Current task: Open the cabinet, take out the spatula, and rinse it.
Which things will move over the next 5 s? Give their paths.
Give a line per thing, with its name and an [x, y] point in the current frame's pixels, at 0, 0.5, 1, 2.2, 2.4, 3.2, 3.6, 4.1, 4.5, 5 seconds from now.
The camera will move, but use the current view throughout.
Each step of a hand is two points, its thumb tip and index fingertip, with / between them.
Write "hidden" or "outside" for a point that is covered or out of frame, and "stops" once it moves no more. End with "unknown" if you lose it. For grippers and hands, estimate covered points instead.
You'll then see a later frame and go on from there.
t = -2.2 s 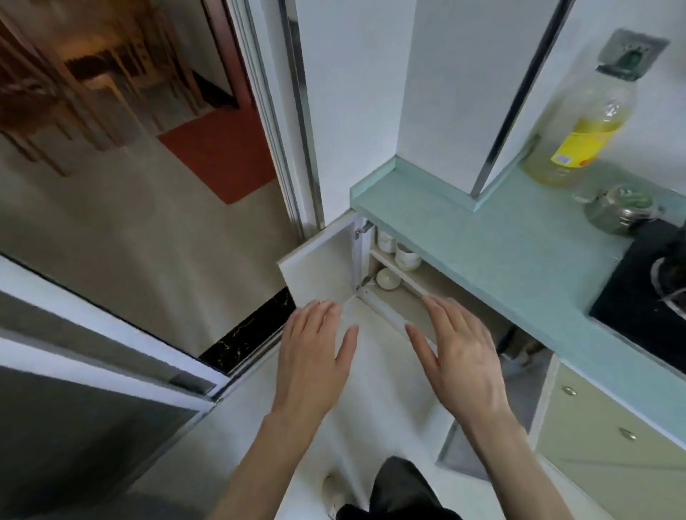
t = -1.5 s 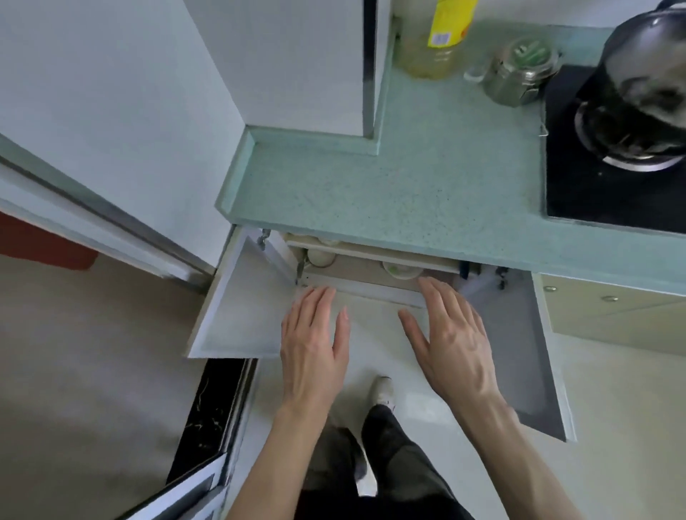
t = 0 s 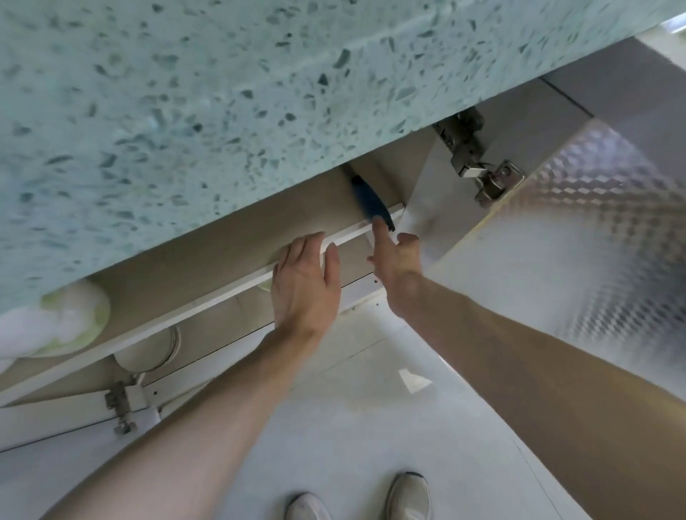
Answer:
metal spatula with blue handle: [364, 193] [363, 199] [338, 236] hidden hidden hidden hidden hidden hidden hidden
left hand: [326, 246]/[321, 238] [335, 222]/[336, 217] [342, 242]/[354, 252] outside unknown
right hand: [375, 214]/[391, 236] [377, 210]/[372, 234] [398, 300]/[383, 322] unknown

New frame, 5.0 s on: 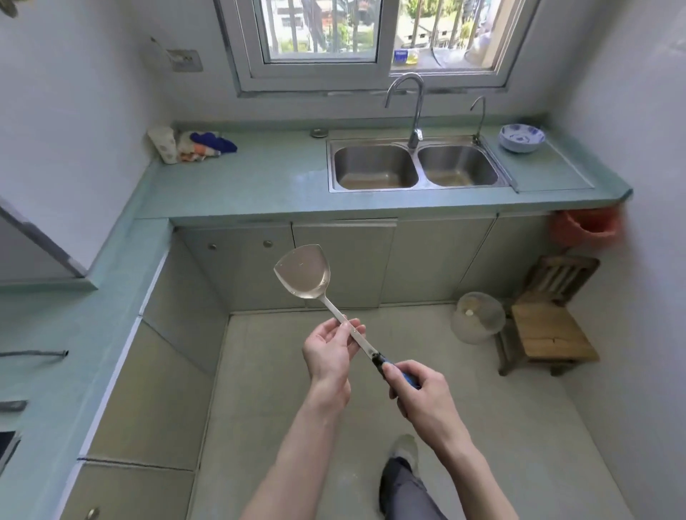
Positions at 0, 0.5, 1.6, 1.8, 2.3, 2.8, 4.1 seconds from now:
metal spatula with blue handle: [343, 319] [389, 223] [378, 122] [380, 118] [391, 126] [394, 145] [397, 145]
chrome faucet lever: [415, 139] [415, 139] [415, 139] [415, 139] [415, 139] [415, 139] [420, 126]
left hand: [347, 326]/[346, 323] [390, 230]/[389, 230] [380, 131]/[381, 134] [381, 126]/[382, 129] [397, 132]/[395, 135] [399, 144]/[397, 148] [402, 147]/[402, 147]
right hand: [384, 365]/[385, 384] [424, 243]/[426, 258] [399, 126]/[400, 136] [400, 121]/[400, 129] [412, 130]/[416, 137] [425, 132]/[424, 143] [418, 132]/[415, 142]

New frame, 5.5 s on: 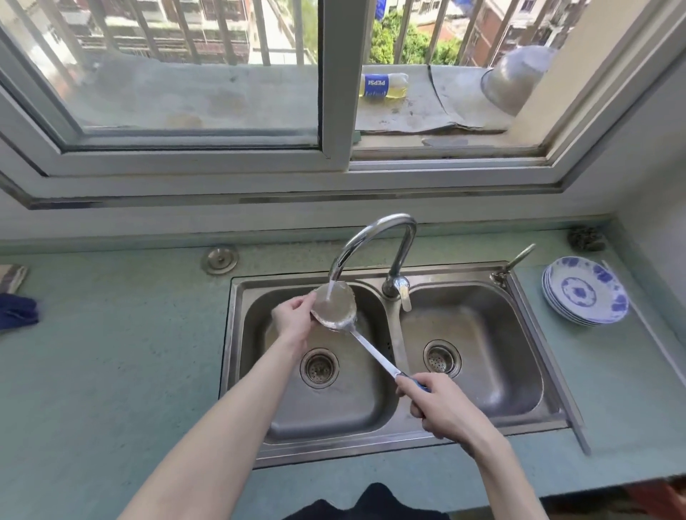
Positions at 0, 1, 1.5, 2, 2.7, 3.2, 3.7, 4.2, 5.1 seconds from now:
metal spatula with blue handle: [371, 348] [362, 332] [367, 338] [364, 339] [366, 337] [368, 323] [360, 337] [349, 344] [359, 337]
left hand: [315, 295]/[315, 298] [314, 290]/[322, 297] [312, 289]/[322, 306] [348, 319]/[345, 295] [361, 328]/[350, 294] [365, 294]/[347, 266] [353, 323]/[345, 295] [338, 310]/[326, 279] [353, 326]/[342, 295]
right hand: [400, 376]/[404, 398] [384, 358]/[394, 382] [394, 365]/[400, 388] [388, 368]/[406, 394] [385, 361]/[401, 389] [389, 354]/[401, 379] [382, 363]/[400, 392] [375, 372]/[392, 400] [380, 363]/[391, 391]

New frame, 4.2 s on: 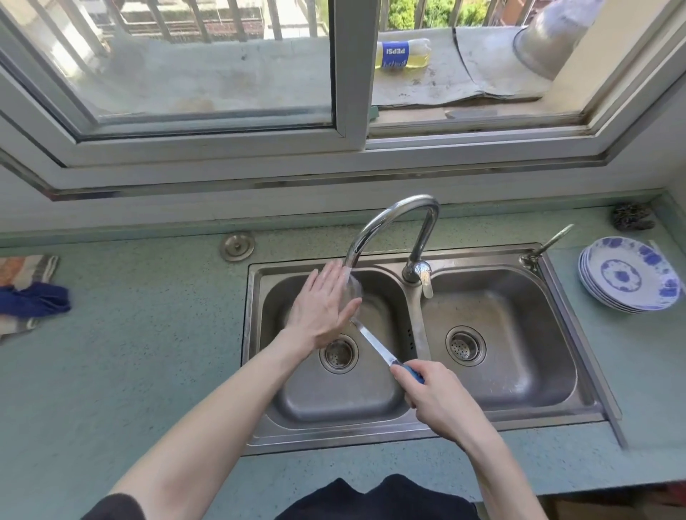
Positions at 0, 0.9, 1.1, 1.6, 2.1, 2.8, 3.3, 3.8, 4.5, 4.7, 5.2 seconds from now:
metal spatula with blue handle: [367, 333] [378, 327] [374, 324] [369, 329] [372, 323] [374, 321] [374, 322] [373, 319] [371, 324] [372, 322] [357, 304]
left hand: [355, 297]/[343, 266] [371, 314]/[360, 282] [368, 295]/[354, 263] [359, 287]/[342, 260] [362, 305]/[352, 271] [365, 296]/[352, 264] [366, 299]/[353, 266] [360, 321]/[346, 288] [372, 329]/[361, 304] [375, 330]/[368, 307] [364, 310]/[354, 284]
right hand: [394, 363]/[412, 392] [400, 354]/[411, 383] [398, 356]/[412, 386] [395, 358]/[411, 389] [394, 352]/[409, 381] [398, 355]/[413, 381] [396, 354]/[411, 385] [397, 351]/[405, 380] [398, 357]/[407, 387] [392, 349]/[399, 379] [375, 328]/[382, 357]

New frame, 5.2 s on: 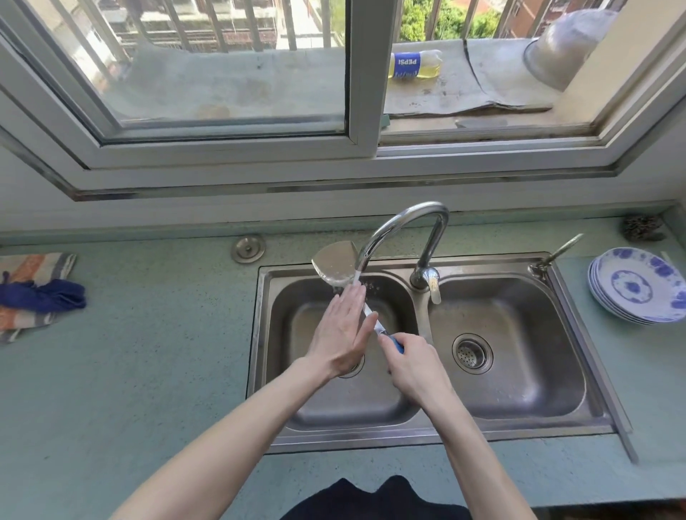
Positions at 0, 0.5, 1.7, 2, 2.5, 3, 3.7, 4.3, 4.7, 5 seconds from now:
metal spatula with blue handle: [366, 308] [355, 306] [355, 282] [349, 286] [354, 270] [349, 276] [352, 272] [351, 286] [359, 280] [342, 269]
left hand: [373, 313]/[362, 288] [346, 291]/[342, 273] [355, 274]/[365, 278] [327, 267]/[335, 270] [379, 284]/[382, 285] [337, 265]/[343, 269] [372, 290]/[373, 290] [336, 261]/[337, 268] [360, 280]/[367, 280] [368, 284]/[371, 286]
right hand: [383, 332]/[389, 361] [370, 328]/[376, 356] [385, 302]/[391, 330] [395, 312]/[399, 336] [389, 291]/[401, 320] [382, 299]/[387, 329] [380, 292]/[387, 321] [385, 309]/[392, 339] [389, 303]/[396, 333] [385, 291]/[380, 321]

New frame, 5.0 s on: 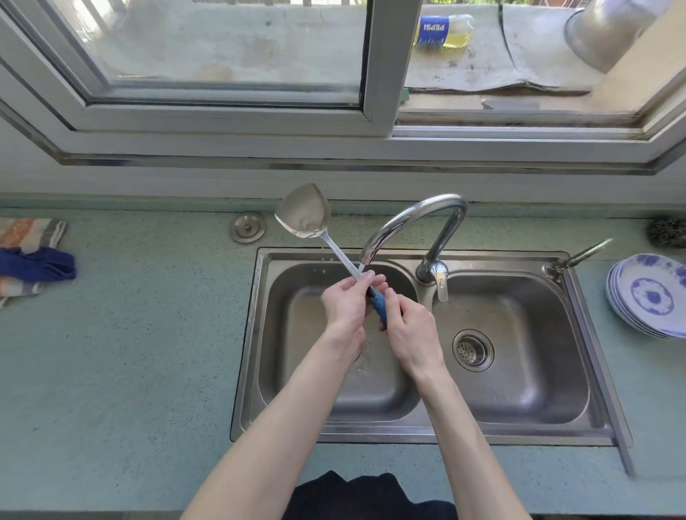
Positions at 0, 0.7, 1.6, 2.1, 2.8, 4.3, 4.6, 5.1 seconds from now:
metal spatula with blue handle: [345, 261] [356, 267] [360, 279] [345, 262] [375, 287] [413, 298] [407, 300] [402, 302]
left hand: [372, 277]/[375, 280] [374, 275]/[384, 280] [356, 267]/[365, 271] [367, 271]/[370, 274] [357, 262]/[359, 264] [354, 281]/[359, 274] [349, 276]/[350, 281] [344, 268]/[341, 273]
right hand: [390, 289]/[383, 320] [385, 312]/[388, 300] [395, 325]/[396, 307] [376, 306]/[379, 288] [394, 320]/[397, 326] [444, 317]/[465, 351] [438, 320]/[457, 351] [432, 322]/[458, 352]

